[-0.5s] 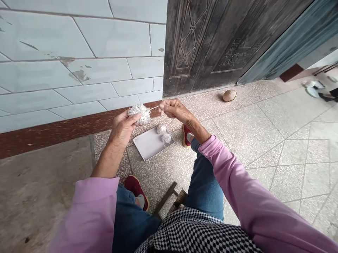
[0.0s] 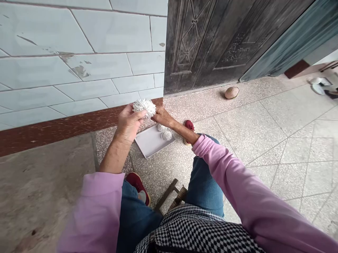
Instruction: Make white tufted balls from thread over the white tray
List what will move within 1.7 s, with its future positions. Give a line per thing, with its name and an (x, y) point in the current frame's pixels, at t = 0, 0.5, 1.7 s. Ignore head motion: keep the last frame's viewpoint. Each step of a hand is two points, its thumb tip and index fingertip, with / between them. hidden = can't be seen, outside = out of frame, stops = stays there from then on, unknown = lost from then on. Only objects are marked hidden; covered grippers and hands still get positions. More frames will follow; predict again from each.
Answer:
white tufted thread ball: (144, 108) (149, 119) (155, 122)
left hand: (148, 111)/(140, 104) (150, 117)/(147, 118) (153, 119)/(152, 116)

